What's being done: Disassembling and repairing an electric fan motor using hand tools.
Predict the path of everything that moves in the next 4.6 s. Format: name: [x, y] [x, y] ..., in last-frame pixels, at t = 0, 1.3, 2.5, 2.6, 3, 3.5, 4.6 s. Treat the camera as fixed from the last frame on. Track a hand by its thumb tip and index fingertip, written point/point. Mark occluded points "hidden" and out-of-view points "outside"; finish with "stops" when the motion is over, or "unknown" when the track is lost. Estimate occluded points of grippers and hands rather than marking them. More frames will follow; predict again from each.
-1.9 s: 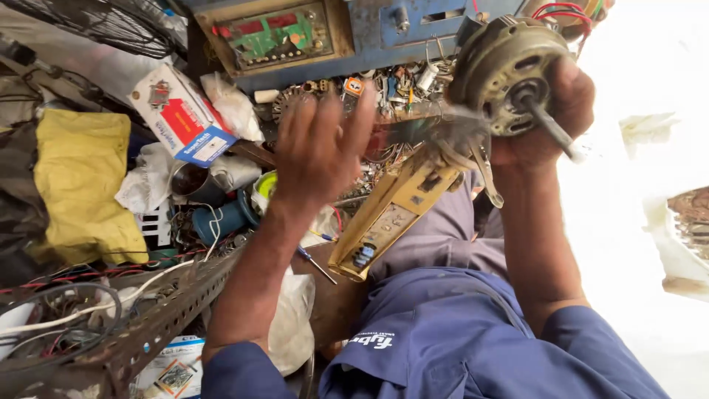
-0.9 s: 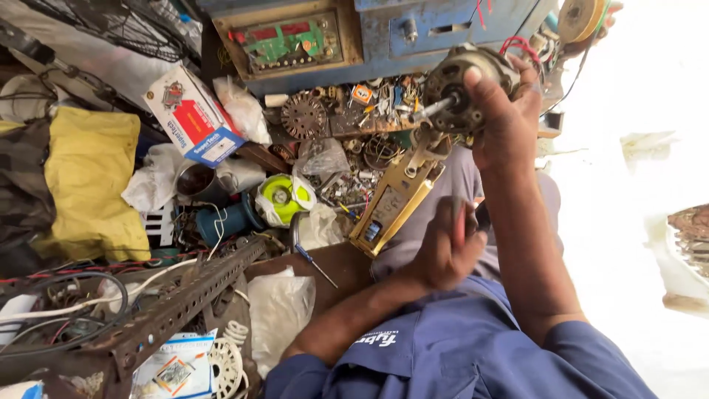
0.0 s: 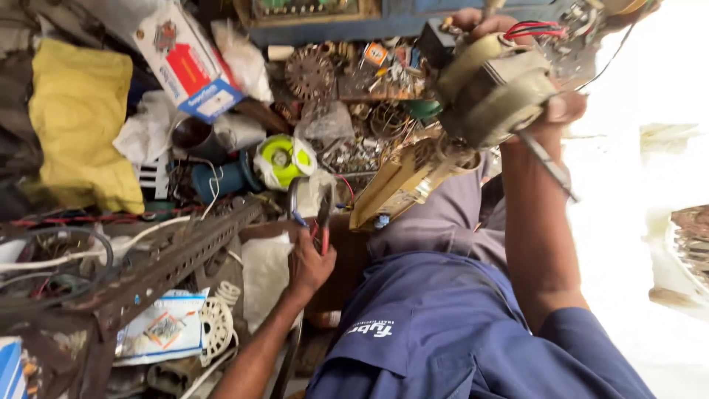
electric fan motor with beige mounting neck: [495, 89] [415, 153] [399, 121] [404, 122] [411, 128] [424, 131] [498, 145]
red-handled pliers: [322, 222] [325, 288] stops
left hand: [332, 243]/[313, 233] [442, 236]/[451, 53] [420, 167]/[378, 80] [424, 170]/[381, 80] [427, 176]/[387, 91] [433, 174]/[392, 90] [406, 206]/[433, 98]
right hand: [546, 94]/[476, 21] [453, 145]/[374, 122] [437, 133]/[438, 117] [437, 126]/[446, 121] [456, 141]/[444, 122] [460, 136]/[458, 125] [580, 177]/[569, 164]

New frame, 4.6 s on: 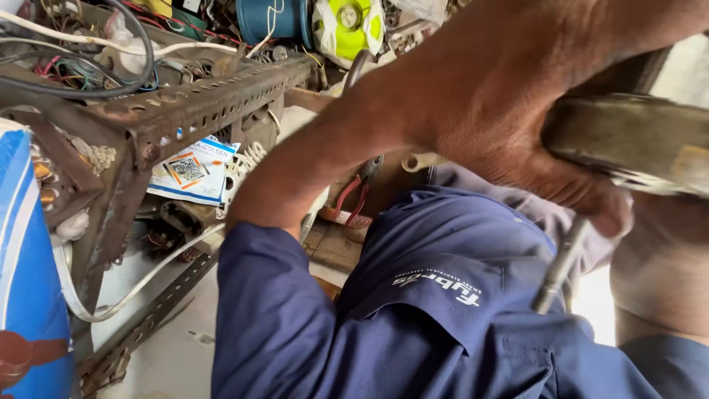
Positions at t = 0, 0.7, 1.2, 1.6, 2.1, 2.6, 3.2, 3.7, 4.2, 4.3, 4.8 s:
electric fan motor with beige mounting neck: [642, 116] [583, 86] [589, 65] [594, 38] [458, 118] outside outside outside outside outside outside
blue-handled screwdriver: [406, 170] [406, 170] [362, 172] [211, 256] [369, 66] [463, 35] outside outside outside outside outside
left hand: [525, 181]/[666, 32] [333, 103]/[330, 90] [332, 150]/[333, 152] [291, 195]/[273, 170] [371, 97]/[369, 93] [462, 64]/[454, 34] outside outside outside outside outside
right hand: [704, 176]/[696, 156] [688, 140]/[664, 91] [691, 100]/[673, 63] [692, 72]/[705, 44] [463, 110]/[469, 103] outside outside outside outside outside outside

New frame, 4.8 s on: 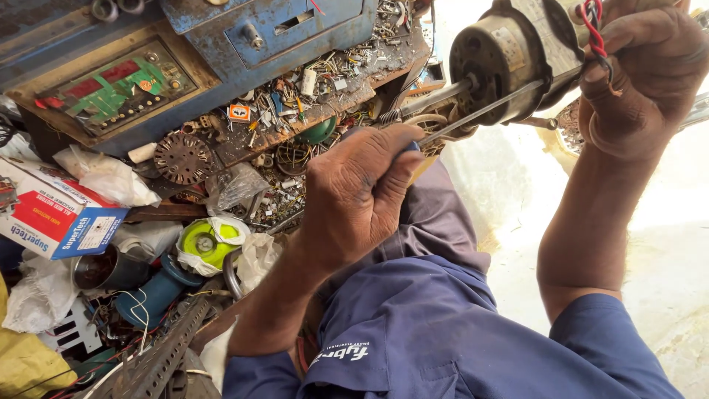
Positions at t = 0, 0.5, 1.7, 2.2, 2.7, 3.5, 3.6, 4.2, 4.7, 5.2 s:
electric fan motor with beige mounting neck: [518, 61] [521, 63] [558, 122] [618, 139] [646, 143] [643, 135] [644, 136] [640, 130] [578, 108] [530, 88]
blue-handled screwdriver: [454, 126] [440, 126] [426, 124] [464, 165] [482, 183] [492, 175] [493, 175] [489, 167] [414, 140] [384, 129]
left hand: [417, 155]/[414, 128] [431, 151]/[444, 127] [400, 171]/[405, 133] [438, 205]/[441, 168] [455, 227]/[458, 189] [458, 216]/[472, 178] [460, 218]/[472, 179] [474, 212]/[476, 172] [396, 167]/[405, 147] [367, 148]/[372, 133]
right hand: [579, 66]/[600, 48] [580, 81]/[600, 62] [695, 140]/[597, 43] [692, 105]/[592, 81] outside/[626, 59] [693, 132]/[631, 78] [692, 123]/[634, 77] [690, 139]/[640, 70] [625, 106]/[586, 44] [610, 80]/[565, 29]

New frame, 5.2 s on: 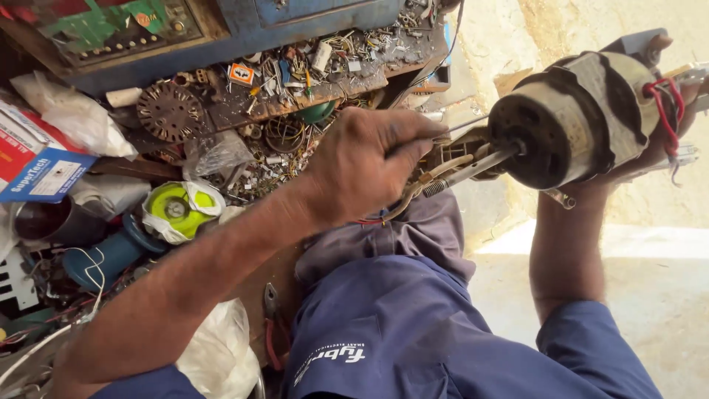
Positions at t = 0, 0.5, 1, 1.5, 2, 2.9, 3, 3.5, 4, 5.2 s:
electric fan motor with beige mounting neck: [574, 120] [577, 117] [582, 115] [574, 141] [586, 153] [567, 121] [566, 116] [590, 96] [578, 134] [559, 86]
blue-handled screwdriver: [452, 130] [445, 128] [444, 118] [453, 140] [472, 149] [439, 136] [444, 127] hidden hidden hidden
left hand: [428, 145]/[436, 131] [426, 141]/[432, 134] [419, 121]/[424, 112] [434, 136]/[435, 122] [441, 160]/[456, 145] [431, 145]/[431, 145] [425, 140]/[430, 142] [340, 85]/[340, 62] [278, 77]/[276, 78] [430, 87]/[438, 75]
right hand: [656, 128]/[622, 70] [654, 113]/[616, 71] [675, 117]/[627, 69] [695, 126]/[637, 92] [695, 116]/[617, 85] [611, 130]/[573, 105] [611, 129]/[573, 103] [570, 129]/[539, 105] [652, 80]/[602, 45] [632, 128]/[629, 92]

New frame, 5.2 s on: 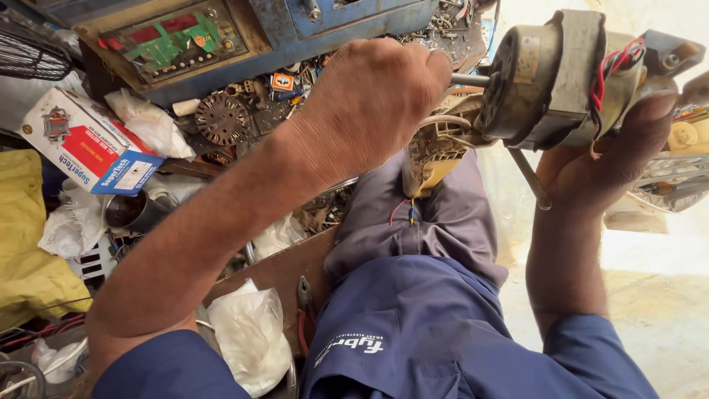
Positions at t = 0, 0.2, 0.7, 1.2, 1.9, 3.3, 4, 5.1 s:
electric fan motor with beige mounting neck: [559, 80] [562, 88] [560, 89] [582, 89] [548, 102] [561, 73] [530, 96] hidden
left hand: [419, 90]/[427, 77] [431, 86]/[431, 65] [422, 98]/[432, 80] [468, 177]/[488, 66] [581, 188]/[537, 41] [524, 164]/[534, 25] [548, 158]/[538, 37] [276, 138]/[256, 115]
right hand: [656, 120]/[653, 79] [667, 119]/[644, 86] [670, 113]/[643, 92] [650, 81]/[598, 53] unknown

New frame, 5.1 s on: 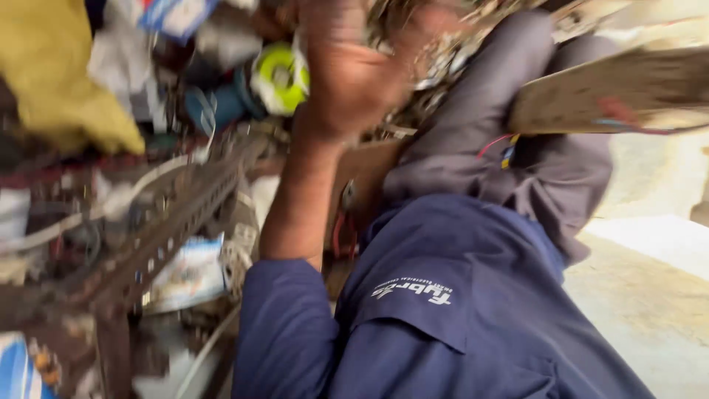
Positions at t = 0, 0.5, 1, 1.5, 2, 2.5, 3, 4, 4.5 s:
red-handled pliers: [347, 222] [347, 208] [473, 114] outside outside hidden hidden hidden hidden
left hand: [439, 13]/outside [339, 230]/[336, 214] [470, 182]/[471, 127] outside outside outside outside unknown

